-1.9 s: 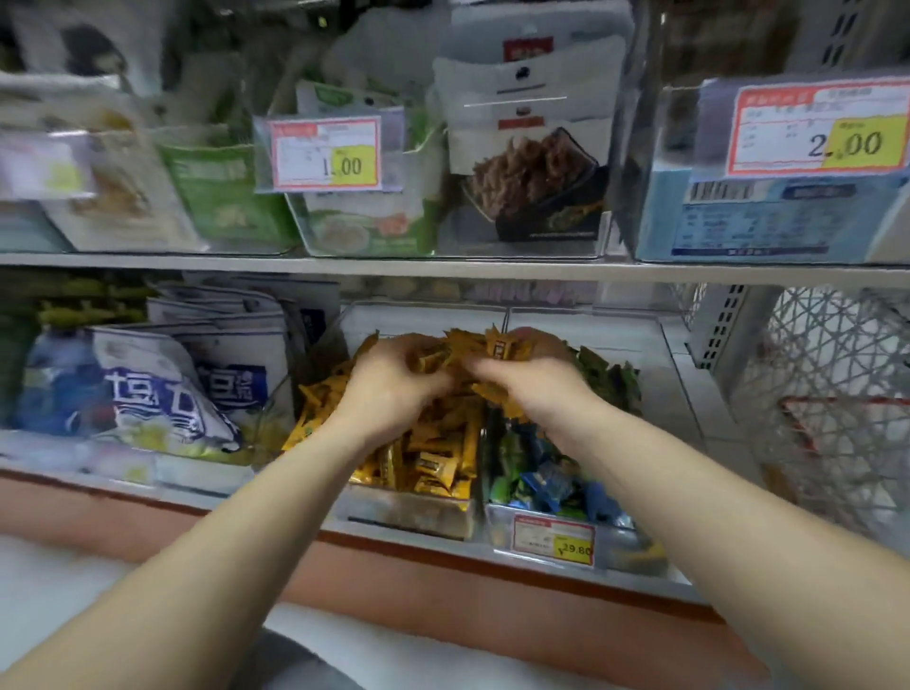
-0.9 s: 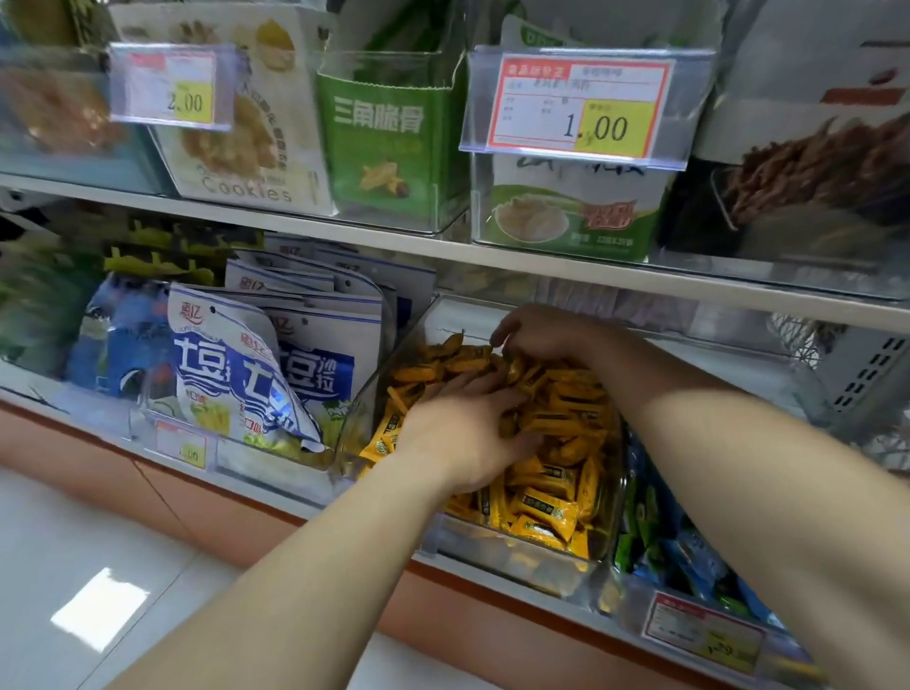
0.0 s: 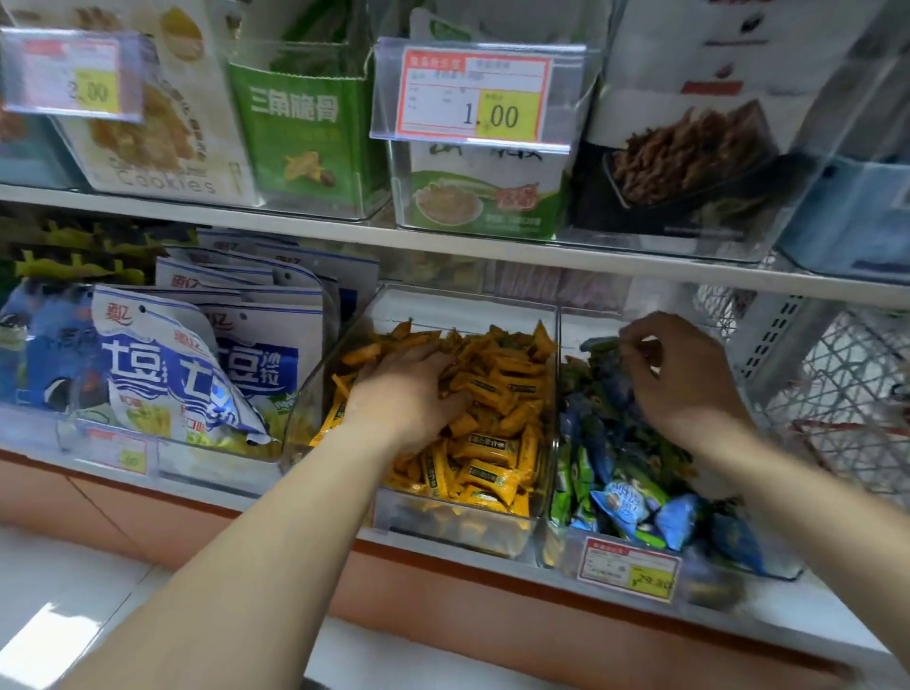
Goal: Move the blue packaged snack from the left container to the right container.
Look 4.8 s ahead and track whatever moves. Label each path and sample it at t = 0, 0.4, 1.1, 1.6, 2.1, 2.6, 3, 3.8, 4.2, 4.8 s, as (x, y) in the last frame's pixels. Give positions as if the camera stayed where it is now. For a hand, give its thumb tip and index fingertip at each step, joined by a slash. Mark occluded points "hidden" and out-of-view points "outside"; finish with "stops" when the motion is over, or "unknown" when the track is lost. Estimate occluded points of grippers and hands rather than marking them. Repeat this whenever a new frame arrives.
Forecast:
left hand: (469, 388)/(454, 346) (438, 366)/(426, 352) (478, 405)/(474, 359) (478, 405)/(471, 360) (526, 418)/(534, 363) (467, 362)/(469, 333) (428, 356)/(458, 320) (404, 343)/(398, 368) (421, 373)/(445, 354) (421, 369)/(430, 350)
right hand: (622, 347)/(617, 343) (460, 401)/(445, 357) (496, 342)/(480, 328) (507, 332)/(495, 326) (619, 343)/(609, 332) (501, 444)/(489, 388) (501, 426)/(511, 414) (479, 406)/(494, 378) (458, 369)/(444, 356) (449, 365)/(464, 359)

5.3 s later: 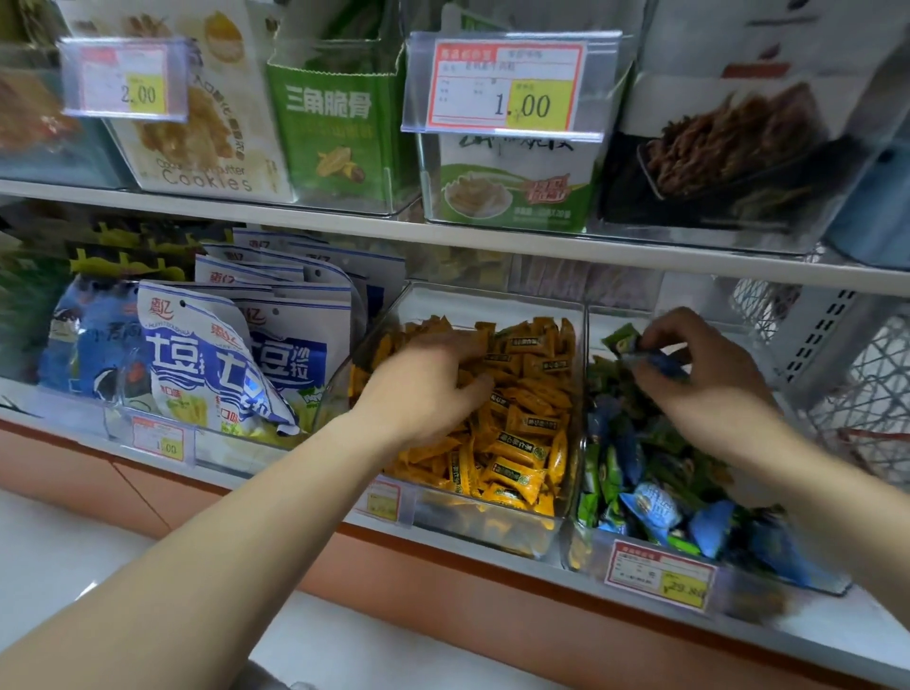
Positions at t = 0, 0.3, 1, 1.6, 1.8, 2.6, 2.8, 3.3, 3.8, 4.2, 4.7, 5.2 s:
blue and green snack packet: hidden hidden hidden hidden (365, 420) (389, 384) (526, 369) hidden hidden hidden hidden hidden
left hand: (492, 373)/(491, 342) (481, 414)/(490, 354) (372, 455)/(344, 368) (378, 476)/(344, 368) (380, 473)/(347, 366) (377, 472)/(350, 365) (395, 424)/(373, 346) (551, 459)/(558, 413) (486, 407)/(490, 388) (526, 400)/(525, 355) (508, 431)/(507, 402) (542, 429)/(560, 376)
right hand: (631, 361)/(636, 349) (530, 387)/(525, 368) (442, 401)/(433, 366) (387, 446)/(370, 402) (423, 412)/(426, 380) (393, 359)/(382, 353) (546, 349)/(526, 331) (582, 409)/(567, 362) (565, 433)/(558, 368) (571, 441)/(566, 366) (574, 442)/(564, 369) (567, 442)/(563, 370)

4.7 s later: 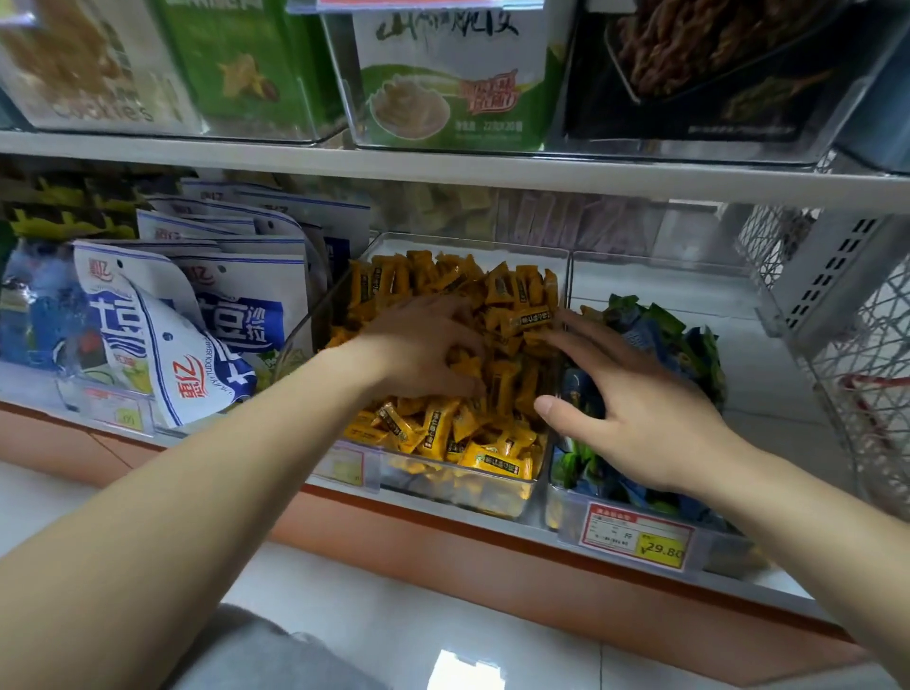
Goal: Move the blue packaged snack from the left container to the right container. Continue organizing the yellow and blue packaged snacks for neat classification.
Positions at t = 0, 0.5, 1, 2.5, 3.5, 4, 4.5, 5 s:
blue and green snack packet: hidden hidden hidden hidden (490, 312) (576, 332) hidden hidden
left hand: (484, 391)/(484, 359) (518, 388)/(539, 330) (516, 362)/(520, 370) (489, 338)/(490, 333) (478, 291)/(504, 291) (545, 330)/(549, 320) (525, 385)/(524, 341) (477, 343)/(480, 320)
right hand: (544, 402)/(540, 321) (537, 401)/(539, 323) (537, 400)/(539, 323) (539, 369)/(541, 317) (535, 339)/(539, 275) (567, 340)/(580, 326) (590, 341)/(610, 283) (540, 390)/(544, 318)

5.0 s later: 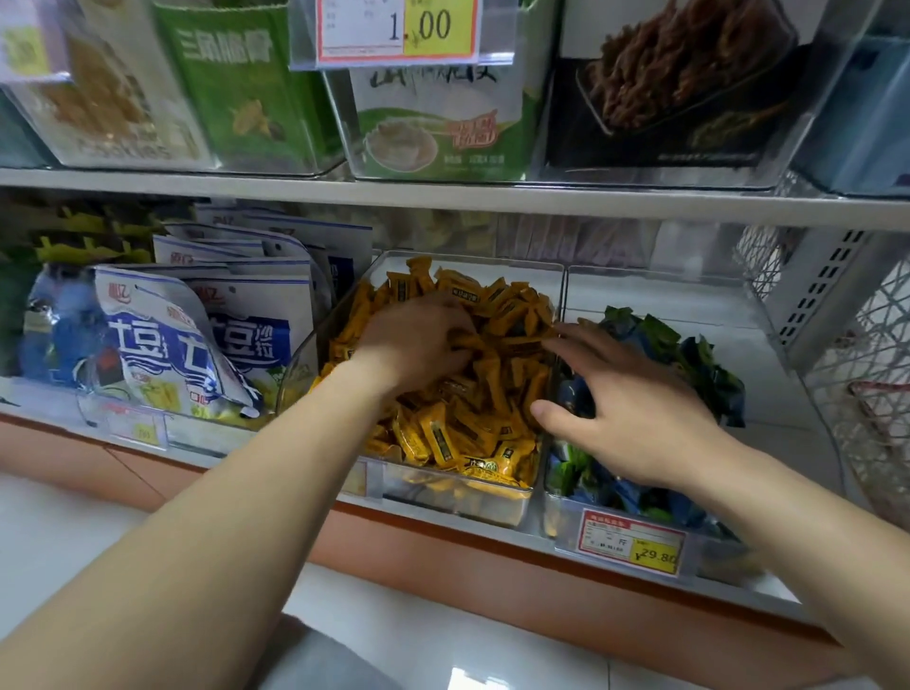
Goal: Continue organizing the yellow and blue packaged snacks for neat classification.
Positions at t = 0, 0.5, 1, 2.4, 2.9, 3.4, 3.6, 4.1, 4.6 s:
left hand: (476, 356)/(478, 334) (517, 464)/(521, 435) (501, 414)/(506, 387) (353, 453)/(347, 401) (357, 459)/(368, 428) (357, 488)/(375, 443) (354, 479)/(362, 454) (357, 479)/(362, 458) (375, 458)/(382, 437)
right hand: (533, 401)/(538, 331) (533, 404)/(537, 332) (535, 401)/(538, 332) (422, 438)/(419, 423) (391, 479)/(370, 424) (373, 481)/(359, 455) (390, 518)/(390, 471) (406, 520)/(396, 468) (404, 438)/(394, 431)

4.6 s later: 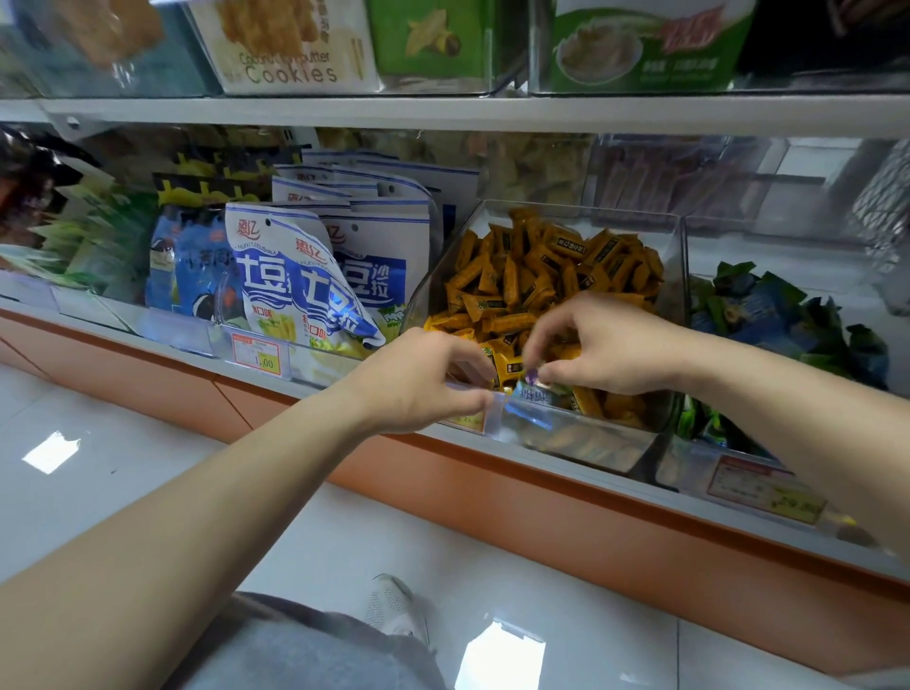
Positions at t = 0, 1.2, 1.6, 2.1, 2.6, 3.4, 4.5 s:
blue and green snack packet: (533, 398) (451, 315) (451, 319) (465, 315) (431, 309) (411, 319) (492, 288)
left hand: (497, 394)/(498, 375) (467, 321)/(451, 294) (464, 327)/(453, 298) (471, 319)/(458, 283) (444, 302)/(434, 276) (419, 319)/(406, 297) (492, 278)/(474, 265)
right hand: (526, 376)/(517, 368) (449, 442)/(460, 419) (460, 446)/(464, 410) (536, 322)/(515, 299) (446, 420)/(466, 385) (447, 424)/(493, 423) (566, 294)/(569, 253)

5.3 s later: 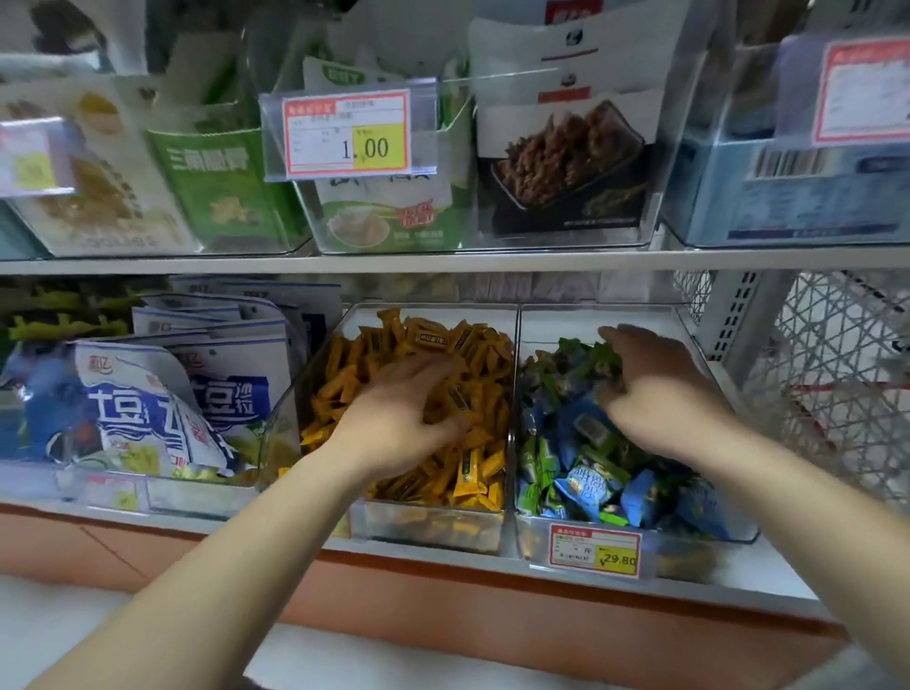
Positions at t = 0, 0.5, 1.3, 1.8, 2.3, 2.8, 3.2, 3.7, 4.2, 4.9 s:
blue and green snack packet: hidden hidden hidden hidden hidden (366, 439) (371, 418) (376, 393) (520, 378) hidden
left hand: (470, 415)/(463, 359) (377, 483)/(389, 452) (368, 461)/(367, 423) (311, 473)/(282, 400) (314, 496)/(276, 391) (313, 484)/(276, 385) (387, 428)/(392, 407) (360, 391)/(364, 382) (419, 384)/(427, 369) (386, 418)/(406, 391)
right hand: (594, 381)/(599, 327) (399, 433)/(388, 376) (331, 417)/(317, 413) (381, 437)/(392, 427) (331, 478)/(342, 451) (391, 439)/(421, 424) (400, 430)/(446, 421) (414, 423)/(421, 389) (498, 401)/(491, 354) (488, 464)/(483, 426)

